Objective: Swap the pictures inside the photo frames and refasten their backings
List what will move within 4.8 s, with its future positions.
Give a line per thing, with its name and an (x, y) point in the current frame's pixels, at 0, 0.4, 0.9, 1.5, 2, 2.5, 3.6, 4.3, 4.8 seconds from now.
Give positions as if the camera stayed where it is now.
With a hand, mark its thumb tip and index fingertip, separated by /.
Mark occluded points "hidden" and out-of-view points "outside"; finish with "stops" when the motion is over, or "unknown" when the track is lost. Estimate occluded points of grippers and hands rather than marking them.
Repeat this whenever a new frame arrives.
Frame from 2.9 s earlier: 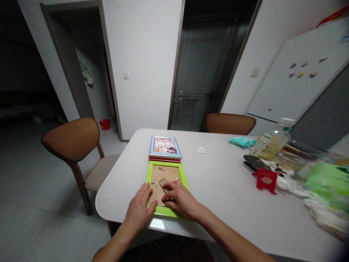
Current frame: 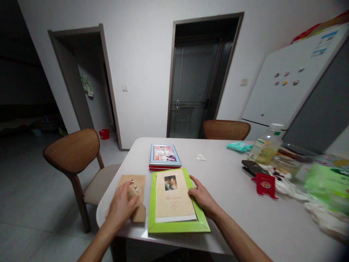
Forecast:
picture of girl in green dress with cream reverse: (174, 196) (168, 190) (143, 195) (145, 198) (145, 198) (147, 198) (176, 198) (173, 197) (170, 201)
left hand: (136, 195)/(133, 183) (172, 211)/(180, 193) (130, 207)/(126, 194) (132, 210)/(130, 198) (143, 223)/(147, 207) (143, 220)/(149, 204) (160, 216)/(156, 201) (161, 215)/(160, 205) (163, 221)/(158, 204)
right hand: (190, 191)/(190, 176) (181, 184)/(187, 171) (189, 193)/(188, 182) (188, 193)/(187, 184) (172, 197)/(170, 188) (162, 194)/(161, 181) (186, 186)/(179, 180) (180, 187)/(184, 189) (175, 190)/(179, 186)

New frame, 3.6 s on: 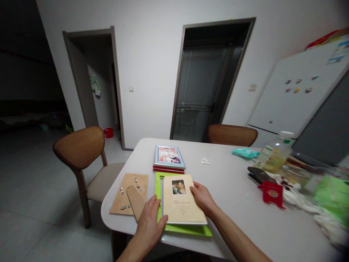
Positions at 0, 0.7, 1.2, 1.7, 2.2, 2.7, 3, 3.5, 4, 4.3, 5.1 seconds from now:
brown backing board with stand: (131, 194) (131, 194) (131, 194) (131, 194) (131, 194) (131, 196) (131, 195) (146, 187) (182, 194) (182, 201) (172, 197)
picture of girl in green dress with cream reverse: (182, 199) (178, 197) (174, 201) (168, 202) (169, 202) (165, 198) (173, 199) (173, 199) hidden hidden hidden
left hand: (163, 215)/(160, 201) (165, 215)/(164, 205) (167, 221)/(162, 204) (164, 219)/(161, 215) (162, 219)/(160, 217) (139, 207)/(137, 195) (131, 229)/(125, 208) (144, 209)/(144, 192) (181, 212)/(176, 190) (189, 244)/(180, 211) (169, 234)/(168, 220)
right hand: (190, 188)/(183, 182) (184, 189)/(188, 191) (179, 191)/(182, 188) (171, 210)/(169, 197) (171, 213)/(169, 199) (158, 201)/(158, 192) (135, 214)/(138, 199) (164, 207)/(159, 190) (195, 204)/(189, 197) (197, 215)/(189, 207) (183, 216)/(179, 212)

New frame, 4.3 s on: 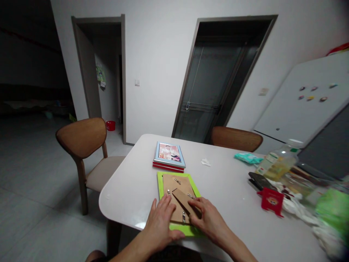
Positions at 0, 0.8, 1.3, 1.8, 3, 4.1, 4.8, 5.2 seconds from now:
lime green photo frame: (181, 202) (181, 202) (167, 192) (167, 193) (170, 198) stops
brown backing board with stand: (179, 198) (170, 193) (166, 190) (167, 190) (169, 196) stops
left hand: (183, 239)/(177, 207) (164, 227)/(164, 215) (158, 222)/(160, 205) (158, 222)/(159, 201) (156, 227)/(159, 204) (156, 228)/(160, 206) stops
right hand: (194, 213)/(186, 204) (179, 213)/(176, 208) (164, 205)/(161, 205) (173, 205)/(164, 201) (182, 196)/(177, 198) (163, 182)/(162, 178) (168, 174)/(165, 175) (165, 173)/(163, 175)

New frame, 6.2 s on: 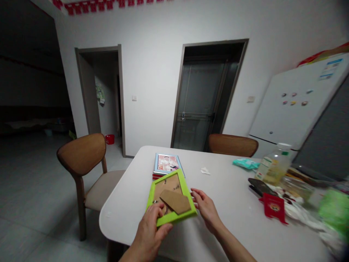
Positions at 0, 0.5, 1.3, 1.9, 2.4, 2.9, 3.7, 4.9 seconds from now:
lime green photo frame: (170, 196) (160, 200) (165, 206) (166, 206) (166, 206) (195, 212) (221, 214) (221, 214)
picture of girl in green dress with cream reverse: hidden (161, 196) (165, 204) (165, 204) (165, 204) (194, 211) (221, 212) (221, 212)
light blue photo frame: (168, 164) (168, 164) (168, 164) (168, 164) (168, 164) (168, 164) (169, 164) (172, 183)
pink picture with cream reverse: (168, 163) (168, 163) (168, 163) (168, 163) (168, 163) (168, 163) (169, 163) (173, 180)
left hand: (170, 225)/(167, 221) (156, 204)/(153, 196) (152, 229)/(147, 208) (154, 234)/(147, 207) (153, 237)/(148, 209) (183, 246)/(179, 217) (159, 207)/(155, 194) (165, 182)/(167, 175)
right hand: (191, 191)/(189, 190) (174, 201)/(177, 193) (182, 205)/(181, 195) (179, 203)/(178, 197) (171, 209)/(172, 197) (213, 212)/(204, 199) (166, 184)/(166, 172) (181, 211)/(178, 196)

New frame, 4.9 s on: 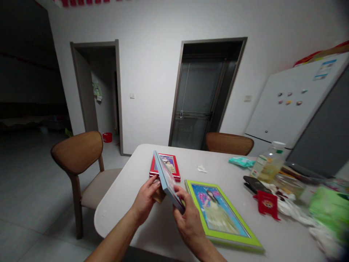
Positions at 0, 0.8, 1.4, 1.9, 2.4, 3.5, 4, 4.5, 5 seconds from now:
light blue photo frame: (167, 181) (160, 209) (160, 210) (160, 209) (159, 209) (160, 209) (161, 210) (163, 210) (169, 214)
brown backing board with stand: (159, 193) (160, 206) (160, 208) (158, 206) (158, 205) (160, 208) (162, 210) (163, 207) (167, 208)
left hand: (160, 180)/(163, 173) (161, 248)/(169, 221) (156, 248)/(164, 233) (154, 248)/(154, 235) (154, 251)/(154, 233) (154, 252)/(153, 234) (155, 252)/(154, 235) (155, 250)/(154, 232) (153, 248)/(151, 208)
right hand: (176, 208)/(173, 194) (181, 222)/(179, 211) (173, 201)/(169, 203) (164, 224)/(157, 221) (156, 219)/(152, 216) (150, 195)/(151, 193) (155, 190)/(154, 194) (160, 216)/(160, 207) (171, 209)/(166, 204)

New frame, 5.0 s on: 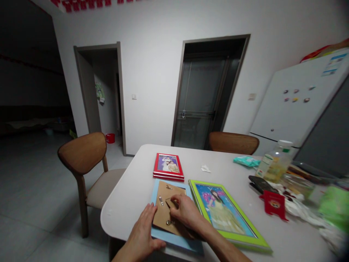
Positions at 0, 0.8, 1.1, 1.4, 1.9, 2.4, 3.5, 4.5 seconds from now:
light blue photo frame: (174, 214) (171, 215) (171, 215) (171, 215) (171, 215) (171, 215) (171, 215) (168, 203)
brown backing board with stand: (172, 208) (169, 210) (168, 209) (165, 209) (149, 195) (144, 203) (130, 202) (126, 202)
pink picture with cream reverse: hidden hidden hidden hidden (170, 208) (170, 208) (170, 208) (167, 199)
left hand: (159, 247)/(156, 208) (162, 237)/(162, 211) (162, 235)/(161, 213) (161, 235)/(159, 215) (146, 217)/(143, 203) (136, 223)/(136, 204) (117, 212)/(122, 211) (186, 228)/(180, 195)
right hand: (176, 209)/(171, 204) (171, 207)/(167, 206) (170, 213)/(168, 204) (169, 213)/(165, 204) (159, 210)/(156, 193) (149, 211)/(149, 204) (160, 219)/(158, 205) (181, 194)/(182, 176)

